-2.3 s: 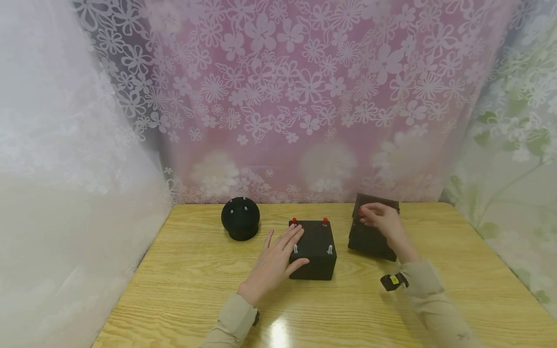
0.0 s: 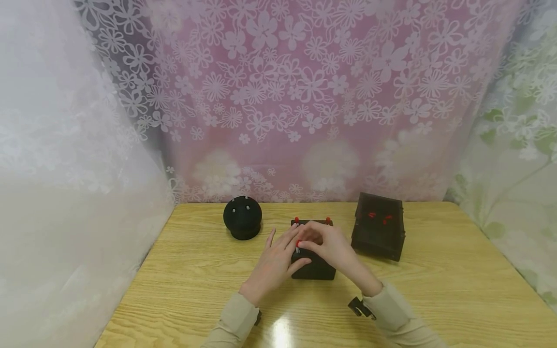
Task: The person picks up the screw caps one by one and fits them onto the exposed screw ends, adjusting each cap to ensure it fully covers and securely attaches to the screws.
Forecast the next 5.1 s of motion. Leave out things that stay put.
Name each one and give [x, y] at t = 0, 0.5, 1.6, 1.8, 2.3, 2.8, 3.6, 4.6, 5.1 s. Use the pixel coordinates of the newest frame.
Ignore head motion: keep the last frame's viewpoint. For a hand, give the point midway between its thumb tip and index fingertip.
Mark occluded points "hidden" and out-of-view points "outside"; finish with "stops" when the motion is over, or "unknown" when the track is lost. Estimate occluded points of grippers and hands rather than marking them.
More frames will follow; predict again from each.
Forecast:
right hand: [304, 241] [301, 245] [336, 213] [353, 200] [373, 189] [370, 207] [366, 218] [372, 205] [368, 201]

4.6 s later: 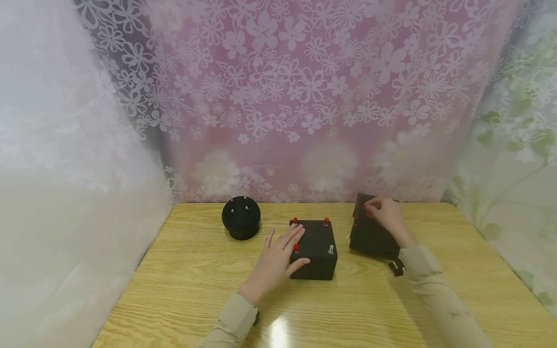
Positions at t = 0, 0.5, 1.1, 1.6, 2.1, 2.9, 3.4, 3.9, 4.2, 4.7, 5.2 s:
red screw cap: [367, 208] [363, 205] [350, 215] [340, 225] [336, 238] [332, 246] stops
right hand: [370, 206] [367, 201] [355, 213] [347, 224] [343, 237] [337, 245] [335, 247] [336, 243] [331, 246] stops

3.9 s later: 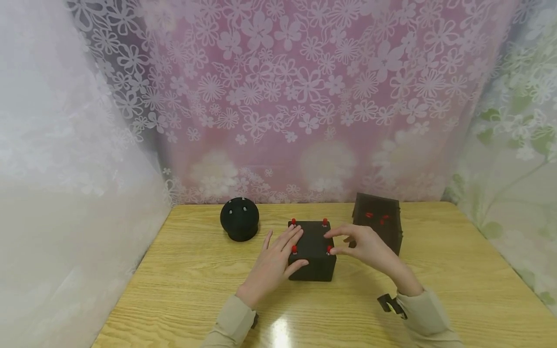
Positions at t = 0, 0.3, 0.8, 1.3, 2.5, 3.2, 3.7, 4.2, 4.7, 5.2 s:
black cube with screws: [312, 249] [312, 249] [312, 249] [312, 249] [311, 238] [310, 228] [309, 223] [309, 219] stops
red screw cap: [294, 248] [294, 248] [294, 248] [294, 248] [295, 236] [295, 225] [295, 220] [295, 215] stops
red screw cap: [330, 249] [330, 249] [330, 249] [330, 248] [329, 235] [327, 224] [326, 219] [325, 214] stops
right hand: [334, 244] [329, 247] [328, 249] [329, 249] [327, 236] [327, 226] [326, 220] [325, 215] [324, 213] [330, 214]

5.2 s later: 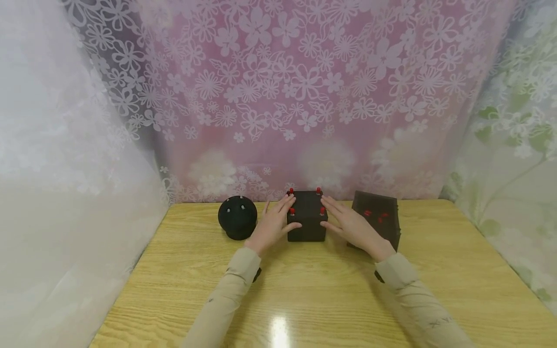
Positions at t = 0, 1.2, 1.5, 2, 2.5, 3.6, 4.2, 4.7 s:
round black block with screws: [238, 217] [238, 217] [238, 217] [236, 217] [237, 219] [240, 230] [245, 235] [249, 239]
left hand: [305, 211] [248, 205] [238, 206] [235, 209] [236, 211] [240, 221] [245, 227] [248, 231]
right hand: [328, 212] [271, 203] [254, 206] [248, 208] [249, 210] [253, 221] [258, 227] [262, 232]

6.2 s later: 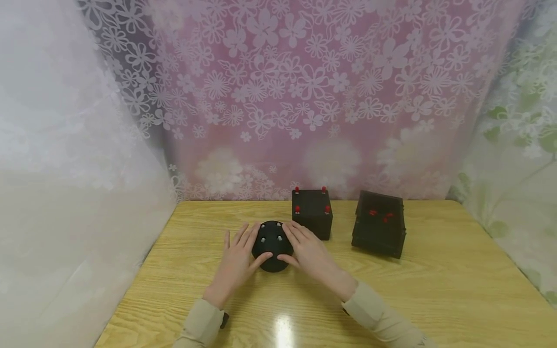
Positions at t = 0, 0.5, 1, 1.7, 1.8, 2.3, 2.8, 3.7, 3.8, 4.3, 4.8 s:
round black block with screws: [272, 246] [281, 249] [290, 251] [302, 254] [303, 254] [311, 254] [316, 255] stops
left hand: [272, 239] [280, 241] [290, 244] [301, 245] [302, 245] [310, 246] [314, 245] stops
right hand: [286, 241] [295, 244] [305, 248] [315, 249] [317, 250] [326, 250] [330, 250] [331, 251] [331, 251] [358, 207] [376, 186]

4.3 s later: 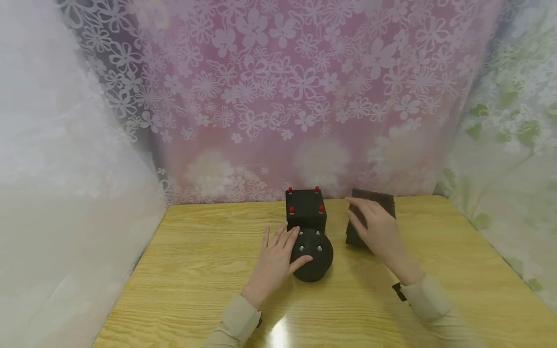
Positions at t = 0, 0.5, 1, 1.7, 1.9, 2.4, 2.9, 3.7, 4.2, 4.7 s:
red screw cap: hidden hidden hidden hidden hidden hidden hidden [364, 206] [359, 208] [353, 211]
right hand: [351, 206] [368, 184] [372, 198] [373, 208] [374, 211] [372, 213] [370, 210] [368, 206] [363, 206] [357, 209]

